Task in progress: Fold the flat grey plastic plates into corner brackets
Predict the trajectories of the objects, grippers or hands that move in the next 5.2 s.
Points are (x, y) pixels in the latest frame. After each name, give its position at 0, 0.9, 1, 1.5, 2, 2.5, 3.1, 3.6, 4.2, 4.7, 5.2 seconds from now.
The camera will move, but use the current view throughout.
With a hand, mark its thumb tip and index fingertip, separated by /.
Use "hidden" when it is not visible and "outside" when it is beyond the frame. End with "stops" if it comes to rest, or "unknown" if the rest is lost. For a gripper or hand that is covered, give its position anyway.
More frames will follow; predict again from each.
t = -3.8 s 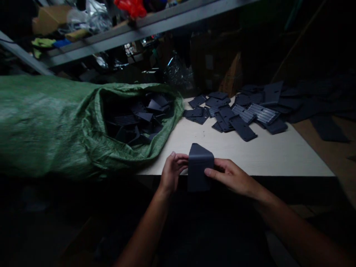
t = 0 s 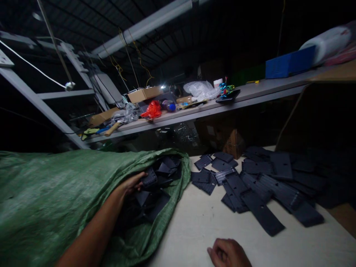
green woven sack of parts: (89, 204) (76, 211) (71, 212) (73, 209) (74, 205) (64, 207) (112, 214) stops
ribbed grey U-shaped bracket: hidden hidden hidden hidden hidden hidden (156, 190) (149, 203) (172, 246) outside (184, 258)
flat grey plastic plate with hole: (262, 212) (262, 212) (262, 212) (262, 212) (262, 212) (262, 212) (262, 212) (262, 212) (259, 205) (270, 202) (237, 226)

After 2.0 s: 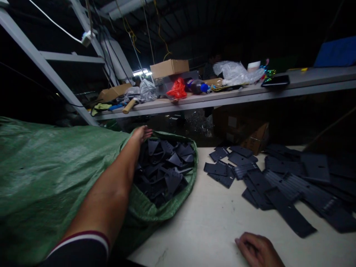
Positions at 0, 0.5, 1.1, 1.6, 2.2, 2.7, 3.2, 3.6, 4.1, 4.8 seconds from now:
green woven sack of parts: (92, 184) (86, 186) (153, 204) stops
ribbed grey U-shaped bracket: hidden hidden (177, 178) (171, 190) (199, 236) outside (219, 251) (220, 236) (219, 231) (226, 233)
flat grey plastic plate with hole: (291, 212) (291, 212) (291, 212) (291, 212) (286, 205) (299, 204) (258, 223) (245, 224) (227, 229) (234, 243)
left hand: (146, 125)/(149, 127) (158, 126)/(160, 131) (180, 177)/(176, 173) (169, 190)/(167, 182) (192, 235)/(199, 224) (207, 230)/(235, 240) (196, 213)/(225, 222) (200, 207)/(220, 208) (207, 206)/(224, 207) (227, 233)/(235, 213)

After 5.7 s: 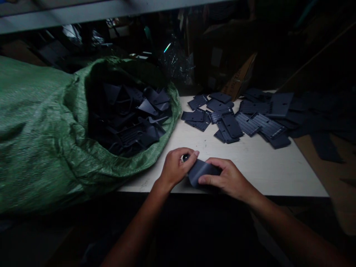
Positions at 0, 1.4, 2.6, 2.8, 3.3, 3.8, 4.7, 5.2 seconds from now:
ribbed grey U-shaped bracket: (200, 171) (198, 155) (195, 173) (193, 172) (205, 181) (197, 159) (210, 171) (210, 175)
flat grey plastic plate with hole: (207, 173) (199, 152) (199, 183) (198, 183) (207, 182) (197, 155) (212, 181) (213, 187)
left hand: (200, 154)/(198, 162) (187, 153)/(187, 159) (192, 157)/(195, 160) (190, 156)/(194, 158) (186, 156)/(189, 161) (182, 157)/(183, 164) (207, 154)/(216, 157) (204, 162)/(212, 164)
right hand: (197, 181)/(199, 175) (206, 155)/(198, 160) (202, 180)/(199, 181) (201, 179)/(201, 183) (209, 167)/(210, 178) (218, 158)/(214, 162) (211, 169)/(203, 165) (216, 181)/(207, 171)

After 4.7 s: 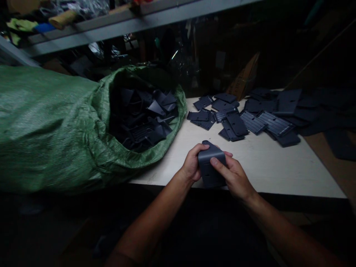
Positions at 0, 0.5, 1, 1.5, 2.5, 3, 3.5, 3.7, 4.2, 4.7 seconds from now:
ribbed grey U-shaped bracket: (211, 162) (211, 165) (182, 190) (121, 219) hidden hidden hidden hidden hidden hidden
flat grey plastic plate with hole: (212, 171) (214, 176) (185, 200) hidden hidden hidden hidden hidden hidden hidden
ribbed grey U-shaped bracket: hidden hidden hidden hidden (161, 132) (175, 142) (189, 151) (195, 155) (193, 154) (190, 147)
flat grey plastic plate with hole: (340, 145) (340, 145) (340, 145) (340, 145) (340, 145) (331, 134) (313, 139) (312, 142) (317, 147) (270, 153)
left hand: (208, 146)/(218, 150) (205, 153)/(213, 155) (175, 177)/(183, 181) (131, 213)/(128, 210) (154, 141)/(157, 137) unknown
right hand: (212, 158)/(205, 157) (216, 169)/(209, 162) (206, 184)/(202, 191) (234, 153)/(229, 153) (249, 154)/(242, 158) (323, 139)/(341, 131) (312, 148)/(328, 139) (307, 147)/(331, 137) (319, 148)/(345, 144) (281, 159)/(277, 147)

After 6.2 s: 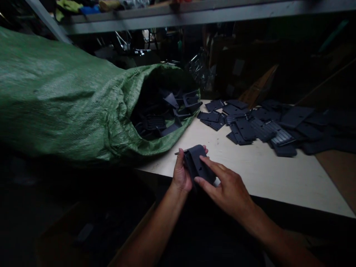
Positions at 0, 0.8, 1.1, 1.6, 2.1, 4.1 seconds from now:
ribbed grey U-shaped bracket: (192, 166) (193, 165) (194, 163) (199, 169) (206, 179) (206, 164)
flat grey plastic plate with hole: (201, 165) (202, 165) (204, 167) (207, 179) (214, 180) (221, 170)
left hand: (180, 148)/(200, 148) (184, 147)/(201, 148) (187, 150)/(204, 147) (192, 148)/(196, 151) (205, 154)/(206, 167) (197, 150)/(208, 157)
right hand: (199, 178)/(200, 157) (198, 181)/(199, 161) (202, 172)/(205, 156) (201, 175)/(200, 172) (207, 185)/(208, 183) unknown

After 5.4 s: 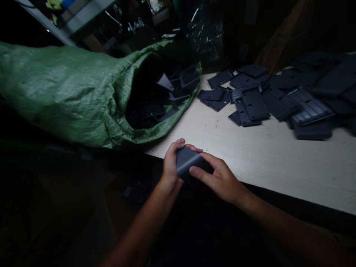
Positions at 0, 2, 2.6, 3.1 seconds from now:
green woven sack of parts: (103, 96) (81, 104) (81, 107) (82, 109)
ribbed grey U-shaped bracket: hidden (168, 115) (172, 119) (183, 109)
left hand: (186, 144)/(185, 143) (114, 133)/(119, 134) unknown
right hand: (192, 169)/(190, 158) (174, 111)/(178, 108) (179, 115)/(183, 115) (190, 114)/(192, 114)

